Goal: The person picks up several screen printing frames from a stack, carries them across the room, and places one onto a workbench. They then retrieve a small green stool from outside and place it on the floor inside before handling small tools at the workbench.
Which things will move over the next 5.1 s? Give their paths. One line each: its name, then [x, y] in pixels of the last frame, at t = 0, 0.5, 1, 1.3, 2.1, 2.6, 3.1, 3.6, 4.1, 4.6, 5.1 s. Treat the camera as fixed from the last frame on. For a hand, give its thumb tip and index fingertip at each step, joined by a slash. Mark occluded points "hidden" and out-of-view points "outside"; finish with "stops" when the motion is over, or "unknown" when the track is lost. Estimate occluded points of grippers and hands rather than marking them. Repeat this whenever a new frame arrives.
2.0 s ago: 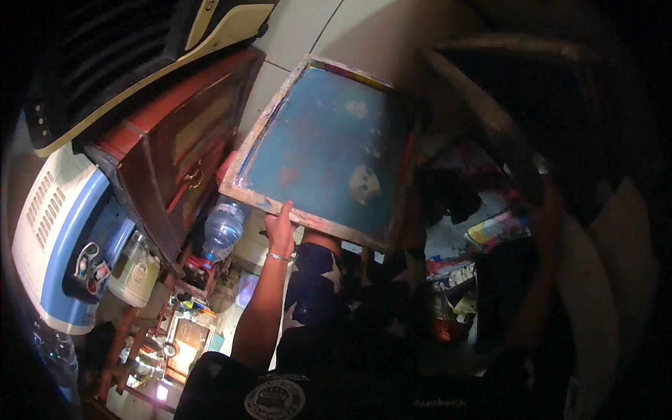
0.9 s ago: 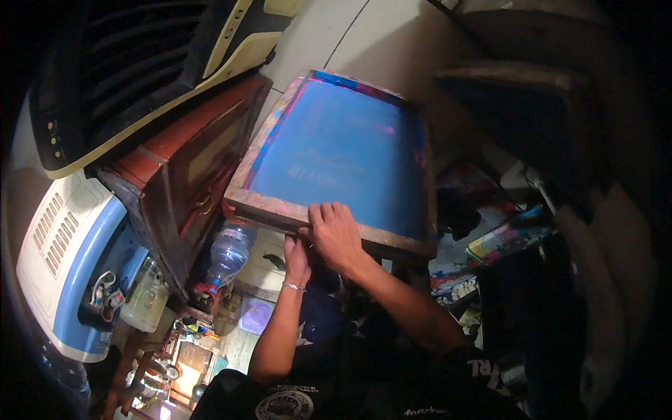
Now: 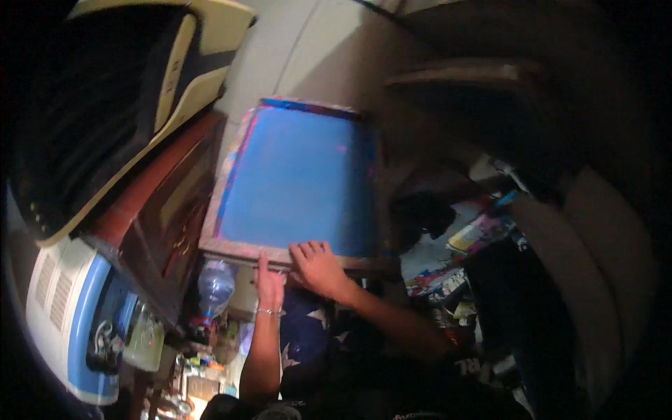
bright blue screen printing frame: [297, 181] [305, 184] [303, 185] [255, 186] [238, 254] [282, 260] [285, 257] [278, 257] hidden hidden hidden
blue-gray screen printing frame with yellow edge: [478, 115] [473, 108] [455, 151] [370, 168] [294, 172] [283, 174] [290, 168] [266, 165] [206, 194] [203, 202] [198, 204]
large dark screen printing frame with cartoon designs and pink stains: [472, 65] [472, 65] [472, 65] [472, 65] [472, 65] [472, 65] [486, 111] [405, 156] [309, 167] [297, 169] [298, 167]
left hand: [262, 253]/[271, 246] [256, 254]/[261, 245] [255, 252]/[259, 244] [259, 253]/[262, 247] [255, 250]/[268, 242] [254, 248]/[266, 243] [247, 246]/[260, 241] [249, 246]/[264, 238] [263, 251]/[273, 243] [262, 258]/[273, 249] [257, 256]/[272, 245]
right hand: [297, 268]/[295, 246] [545, 149]/[552, 135] [492, 198]/[503, 179] [380, 256]/[383, 223] [279, 257]/[270, 232] [536, 143]/[544, 131] [536, 148]/[556, 138] [413, 223]/[423, 200] [285, 248]/[284, 237] [277, 252]/[275, 231] [278, 250]/[275, 224]

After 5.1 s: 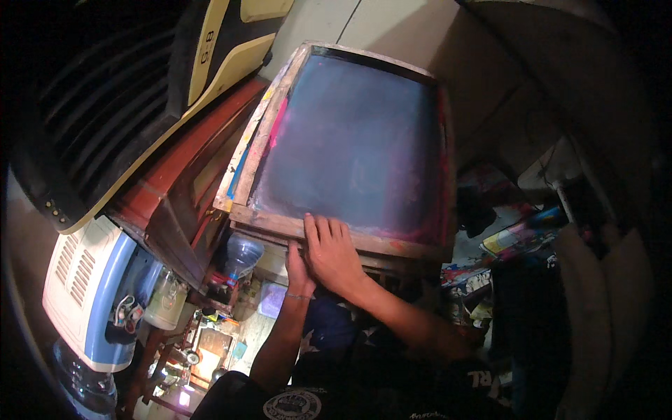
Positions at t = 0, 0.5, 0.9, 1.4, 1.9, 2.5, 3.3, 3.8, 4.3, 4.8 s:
small teal screen printing frame with ghost designs: hidden hidden hidden [330, 246] [333, 246] [322, 262] [298, 244] [310, 234] [372, 235] [501, 193]
bright blue screen printing frame: hidden [279, 235] [278, 230] [329, 227] [332, 227] [314, 236] [297, 231] [311, 223] [390, 236] [567, 265]
blue-gray screen printing frame with yellow edge: [235, 173] [252, 213] [254, 203] [306, 173] [308, 170] [295, 197] [333, 147] [345, 132] [416, 136] [526, 135]
large dark screen printing frame with cartoon designs and pink stains: [346, 149] [348, 143] [349, 138] [360, 118] [364, 115] [365, 126] [400, 62] [407, 45] [406, 5] outside
left hand: [291, 238]/[309, 228] [287, 236]/[297, 230] [288, 226]/[300, 218] [307, 202]/[295, 219] [307, 201]/[299, 211] [284, 251]/[239, 240] [352, 66]/[356, 28] [372, 32]/outside [338, 10]/outside [271, 49]/[230, 6]
right hand: [315, 242]/[315, 215] [343, 236]/[341, 215] [348, 227]/[346, 200] [379, 182]/[374, 159] [377, 181]/[370, 158] [367, 207]/[360, 182] [352, 251]/[338, 228] [366, 225]/[351, 196] [434, 229]/[445, 197] [534, 236]/[578, 196]

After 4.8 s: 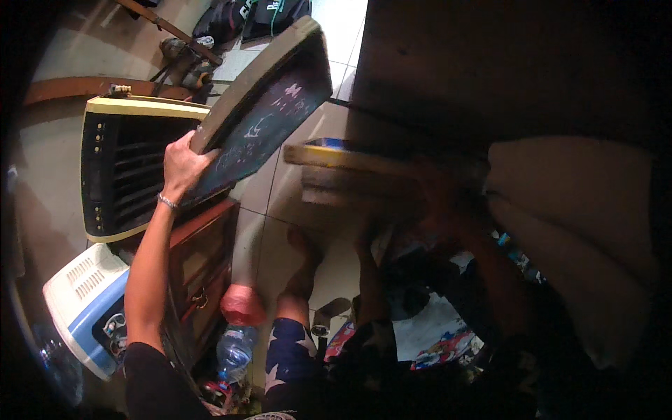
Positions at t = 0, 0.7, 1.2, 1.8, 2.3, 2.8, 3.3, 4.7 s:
small teal screen printing frame with ghost designs: [357, 198] [392, 145] [393, 149] [381, 207] [315, 171] [280, 63] outside hidden
bright blue screen printing frame: [357, 181] [366, 124] [336, 148] [336, 148] [336, 148] [336, 148] hidden hidden
blue-gray screen printing frame with yellow edge: [357, 157] [378, 91] [347, 94] [347, 94] [347, 94] hidden hidden hidden
large dark screen printing frame with cartoon designs and pink stains: [257, 118] [259, 195] [258, 230] [243, 244] [190, 269] [121, 142] hidden hidden
left hand: [217, 150]/[205, 137] [231, 242]/[217, 236] [242, 274]/[230, 269] [238, 298]/[224, 292] [192, 341]/[180, 328] [104, 262]/[98, 252] unknown
right hand: [419, 221]/[415, 165] [455, 154]/[451, 105] [462, 165]/[464, 142] [423, 231]/[429, 209] [359, 231]/[380, 203] [288, 78]/[316, 76] outside unknown

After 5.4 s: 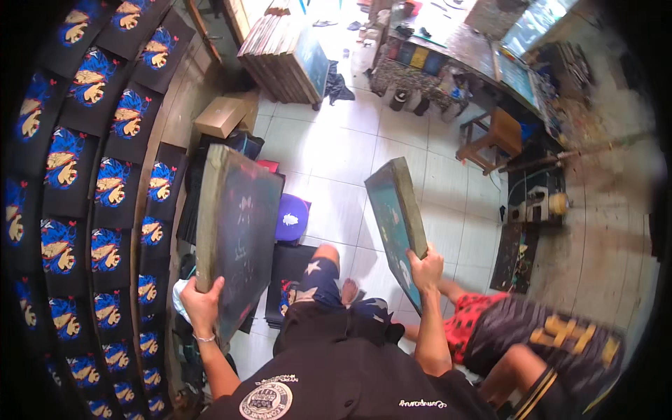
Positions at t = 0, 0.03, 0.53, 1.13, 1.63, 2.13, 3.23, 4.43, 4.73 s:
small teal screen printing frame with ghost designs: [397, 231] [398, 223] [385, 76] outside outside outside outside [510, 23] [522, 37]
large dark screen printing frame with cartoon designs and pink stains: [239, 239] [239, 228] [282, 32] outside outside outside outside outside [524, 12]
left hand: [220, 279]/[209, 283] [219, 269]/[208, 273] [256, 54]/[249, 54] outside outside outside outside outside outside
right hand: [410, 252]/[418, 246] [412, 242]/[419, 238] [397, 70]/[404, 72] outside outside outside outside [510, 14]/[511, 17] [524, 29]/[525, 32]

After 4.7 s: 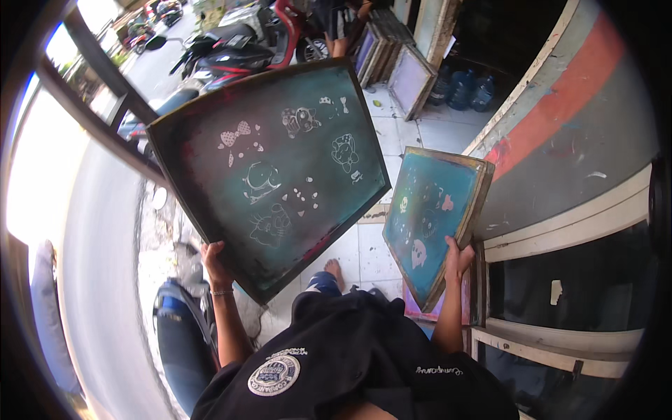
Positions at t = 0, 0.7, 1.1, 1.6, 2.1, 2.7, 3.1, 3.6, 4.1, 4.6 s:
small teal screen printing frame with ghost designs: [433, 223] [449, 146] [462, 132] [483, 125] [492, 135] [493, 147] stops
large dark screen printing frame with cartoon designs and pink stains: [278, 173] [394, 62] [447, 55] [479, 63] [481, 66] [475, 69] stops
left hand: [219, 243]/[219, 239] [356, 60]/[352, 62] [425, 46]/[421, 47] [458, 48]/[460, 47] [461, 50]/[461, 49] [457, 47]/[457, 48] [456, 49]/[454, 48] [461, 48]/[460, 49] [459, 46]/[458, 48] [456, 50]/[456, 51]
right hand: [451, 237]/[457, 231] [454, 148]/[458, 157] [463, 134]/[466, 144] [480, 129]/[480, 136] [490, 141]/[491, 148] [492, 155]/[494, 162] [492, 155]/[492, 164] [493, 162]/[495, 167] [494, 158]/[495, 165] [481, 135]/[482, 144]

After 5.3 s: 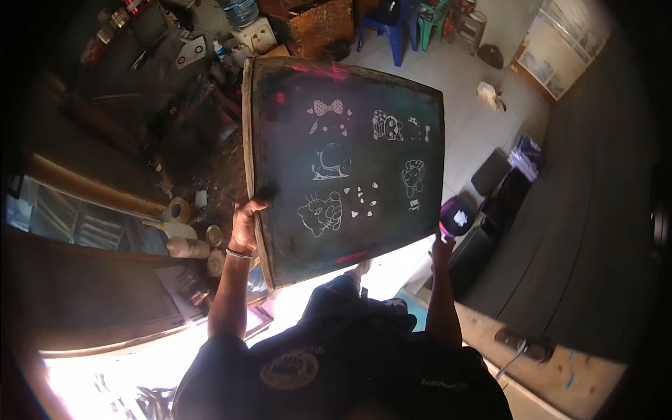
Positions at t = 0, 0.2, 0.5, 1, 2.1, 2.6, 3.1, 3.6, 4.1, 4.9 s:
large dark screen printing frame with cartoon designs and pink stains: [341, 166] [343, 167] [351, 159] [376, 176] [322, 60] [238, 53] [234, 126] [212, 158] [205, 158] [206, 158]
left hand: [263, 205]/[270, 198] [268, 203]/[276, 195] [276, 201]/[284, 194] [366, 226]/[360, 208] [320, 116]/[306, 114] [226, 117]/[230, 112] [288, 142]/[291, 136] [250, 138]/[252, 135] [238, 142]/[246, 139] [228, 193]/[233, 208]
right hand: [436, 229]/[439, 236] [444, 221]/[429, 218] [437, 208]/[428, 204] [487, 129]/[465, 132] [368, 25]/[361, 26] outside [194, 110]/[186, 115] [178, 168]/[175, 174] [175, 172]/[171, 177] [206, 116]/[200, 114]

